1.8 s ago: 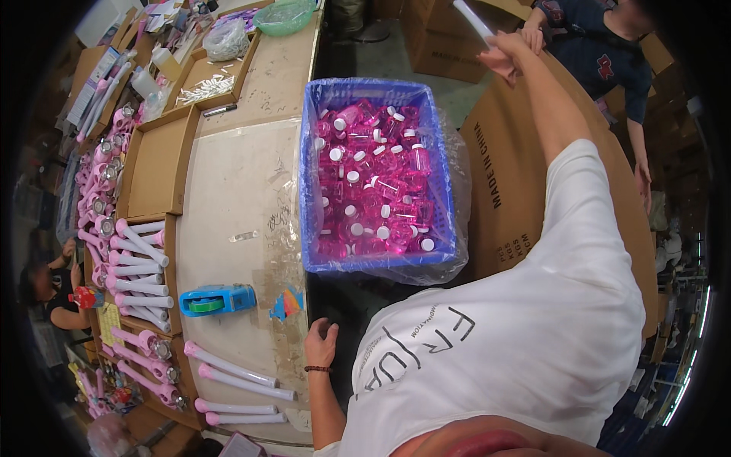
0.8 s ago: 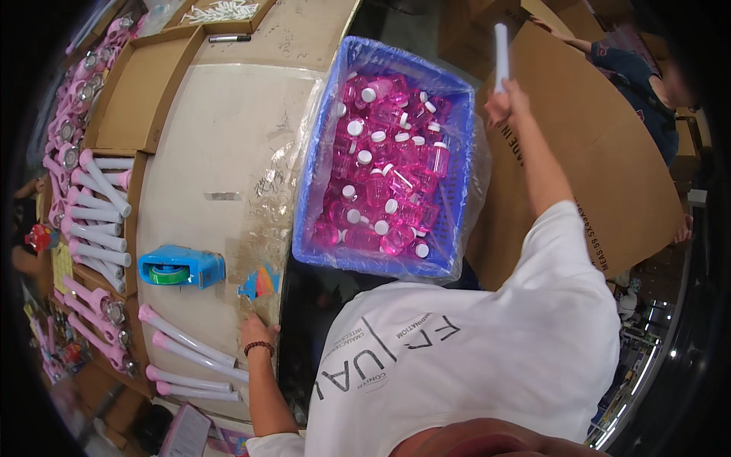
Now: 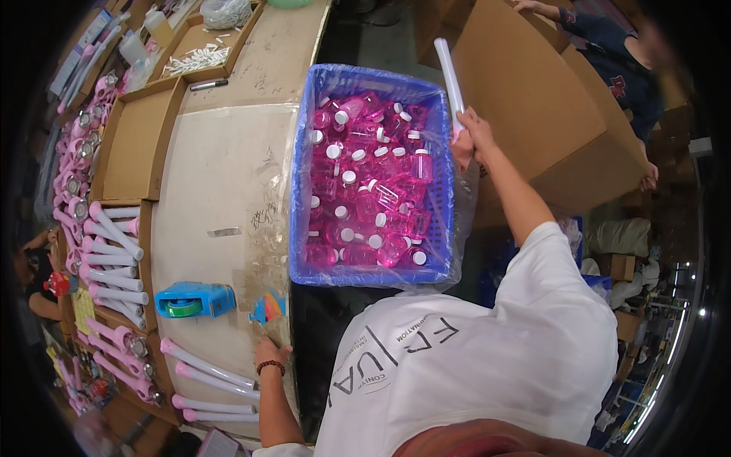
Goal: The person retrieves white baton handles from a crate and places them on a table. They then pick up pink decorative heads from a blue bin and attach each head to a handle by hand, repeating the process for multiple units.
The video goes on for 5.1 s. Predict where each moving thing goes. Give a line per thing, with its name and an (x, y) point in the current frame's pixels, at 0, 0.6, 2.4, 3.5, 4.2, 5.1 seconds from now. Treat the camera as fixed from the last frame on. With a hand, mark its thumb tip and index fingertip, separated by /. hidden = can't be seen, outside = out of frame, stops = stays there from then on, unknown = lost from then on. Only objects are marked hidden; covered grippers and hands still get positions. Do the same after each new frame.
white baton with pink head: (452, 89) (425, 93) (294, 276) (349, 311) (313, 366) (370, 399)
salmon-colored wiping cloth: (463, 150) (456, 157) (377, 323) (389, 309) (366, 352) (347, 386)
left hand: (289, 350)/(268, 343) (289, 347)/(270, 342) (293, 342)/(276, 332) (356, 328)/(343, 322) (329, 353)/(314, 350) (369, 396)/(363, 380)
right hand: (458, 114)/(454, 115) (433, 125)/(433, 115) (341, 317)/(339, 291) (371, 297)/(350, 262) (323, 338)/(350, 344) (332, 387)/(347, 384)

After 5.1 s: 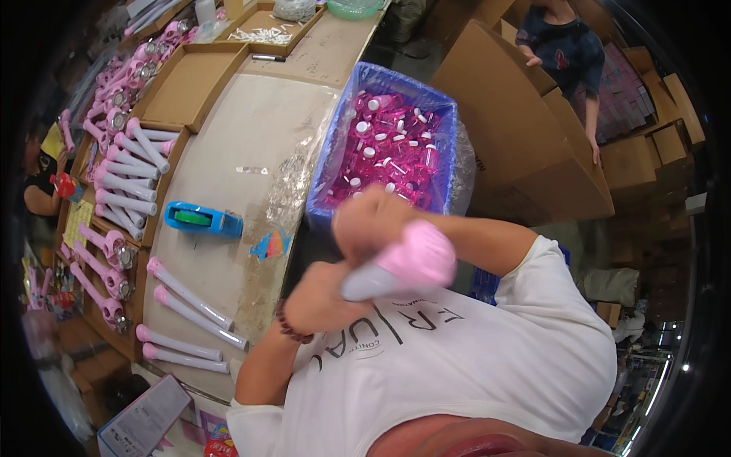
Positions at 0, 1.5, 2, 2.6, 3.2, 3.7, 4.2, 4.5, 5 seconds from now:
white baton with pink head: (371, 279) (298, 275) (262, 238) (275, 187) (255, 178) (244, 297) (263, 319) (238, 310) (216, 283)
salmon-colored wiping cloth: (360, 234) (362, 346) (292, 302) (307, 278) (345, 280) (393, 308) (359, 300) (365, 291) (310, 306)
left hand: (365, 293)/(363, 273) (316, 298)/(297, 279) (321, 318)/(319, 316) (317, 273)/(292, 265) (337, 296)/(292, 260) (244, 294)/(260, 290) (339, 302)/(332, 305) (271, 295)/(268, 294) (245, 307)/(232, 282)
right hand: (348, 226)/(358, 239) (349, 247)/(275, 257) (219, 263)/(219, 247) (259, 234)/(259, 225) (294, 266)/(293, 256) (349, 320)/(357, 304) (309, 262)/(319, 290) (315, 263)/(325, 270) (305, 326)/(302, 311)

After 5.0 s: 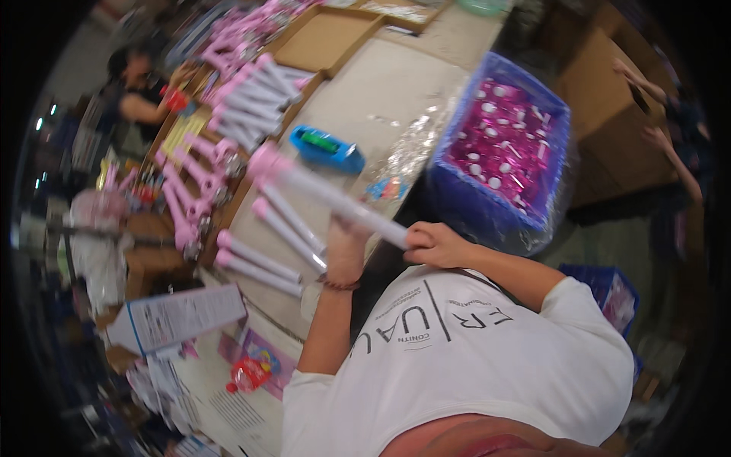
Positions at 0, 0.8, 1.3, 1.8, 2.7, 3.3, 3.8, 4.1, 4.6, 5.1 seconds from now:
white baton with pink head: (331, 199) (281, 79) stops
white baton with pink head: (258, 273) (258, 273) (258, 273) (258, 275) (399, 267) (377, 227) (405, 250) (398, 203) (423, 178) (403, 151)
salmon-colored wiping cloth: (418, 241) (324, 117) (309, 228) (303, 288) (442, 224) (405, 199) (433, 219) (444, 190) (458, 171) (437, 155)
left hand: (361, 218)/(351, 198) (368, 253)/(354, 252) (305, 257)/(296, 262) (284, 279)/(283, 282) (415, 283)/(409, 275) (385, 229)/(373, 228) (415, 267)/(412, 255) (402, 236)/(391, 205) (412, 226)/(403, 217) (392, 199)/(374, 199)
right hand: (408, 258)/(407, 246) (298, 95)/(304, 96) (328, 189)/(303, 203) (331, 371)/(279, 385) (423, 239)/(415, 238) (382, 167)/(379, 163) (438, 239)/(438, 238) (398, 126)/(384, 148) (458, 103)/(432, 116) (454, 87)/(432, 83)

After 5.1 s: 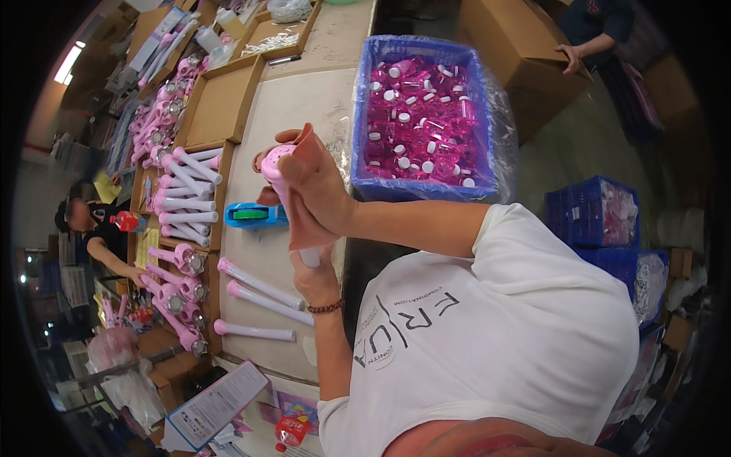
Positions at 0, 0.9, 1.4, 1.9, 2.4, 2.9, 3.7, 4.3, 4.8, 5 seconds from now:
white baton with pink head: (297, 211) (259, 161) (301, 176) (261, 287) (297, 348) (375, 233) (288, 289) (277, 293) (204, 236) (185, 224)
salmon-colored wiping cloth: (308, 217) (342, 246) (320, 212) (309, 263) (365, 251) (332, 254) (384, 238) (361, 291) (265, 235) (236, 222)
left hand: (325, 244)/(308, 252) (355, 251)/(346, 240) (356, 248)/(333, 235) (287, 271)/(277, 233) (299, 341)/(296, 330) (372, 256)/(356, 247) (264, 314)/(272, 282) (343, 357)/(344, 348) (337, 353)/(339, 348) (336, 348)/(337, 345)
right hand: (283, 149)/(277, 145) (279, 233)/(285, 229) (277, 201)/(286, 198) (307, 280)/(306, 269) (313, 221)/(327, 242) (331, 260)/(330, 259) (367, 265)/(351, 263) (328, 294)/(325, 292) (235, 243)/(237, 238) (210, 229)/(207, 222)

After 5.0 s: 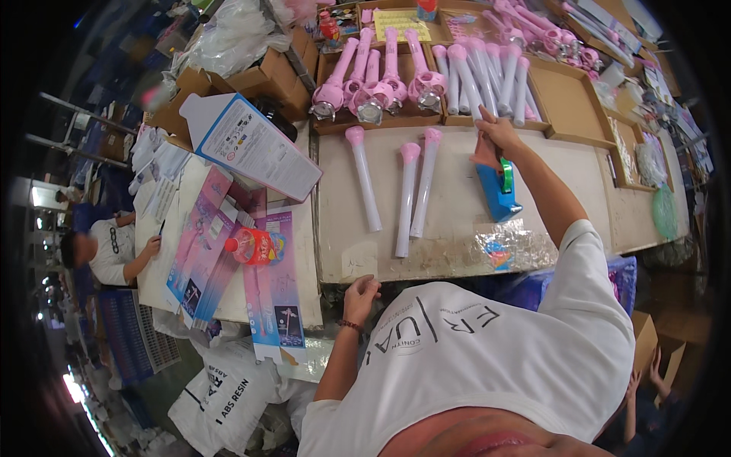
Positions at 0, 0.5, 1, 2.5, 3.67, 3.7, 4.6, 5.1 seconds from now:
white baton with pink head: (471, 86) (452, 82) (452, 82) hidden hidden hidden hidden hidden
white baton with pink head: (364, 178) (364, 178) (359, 178) (495, 400) (519, 456) (520, 452) (554, 422) (561, 430)
salmon-colored wiping cloth: (487, 151) (459, 148) (473, 207) (495, 420) outside outside outside (601, 431)
left hand: (374, 281)/(372, 276) (391, 280)/(385, 275) (370, 198)/(352, 196) (479, 378)/(489, 369) (492, 432)/(524, 421) (494, 426)/(527, 414) (508, 390)/(507, 381) (501, 436)/(510, 417)
right hand: (477, 122)/(478, 113) (464, 114)/(458, 111) (492, 175)/(468, 180) (514, 400)/(510, 393) outside outside/(544, 454) (591, 453)/(604, 439) (623, 438)/(639, 409)

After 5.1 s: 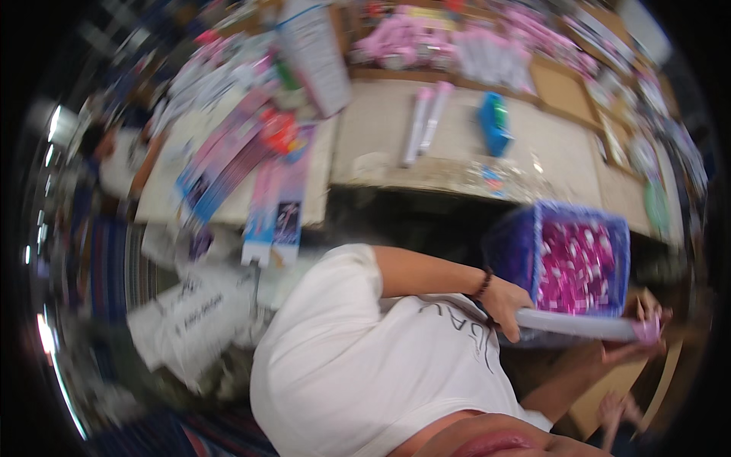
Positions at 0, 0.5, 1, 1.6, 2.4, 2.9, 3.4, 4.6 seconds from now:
white baton with pink head: (583, 326) (547, 260) (532, 264) (512, 301) (496, 317) (551, 300) (581, 293) (492, 235)
salmon-colored wiping cloth: (628, 345) (596, 268) (571, 280) (551, 360) (535, 387) (593, 341) (509, 321) (494, 278)
left hand: (510, 340)/(517, 327) (492, 270)/(490, 253) (458, 266)/(460, 253) (446, 250)/(451, 247) (448, 273)/(455, 266) (479, 291)/(479, 285) (491, 330)/(504, 317) (512, 295)/(536, 279)
right hand: (658, 349)/(665, 304) (638, 260)/(620, 235) (626, 287)/(616, 231) (577, 320)/(560, 321) (553, 346)/(543, 363) (637, 341)/(630, 305) (538, 287)/(540, 287) (479, 278)/(490, 272)

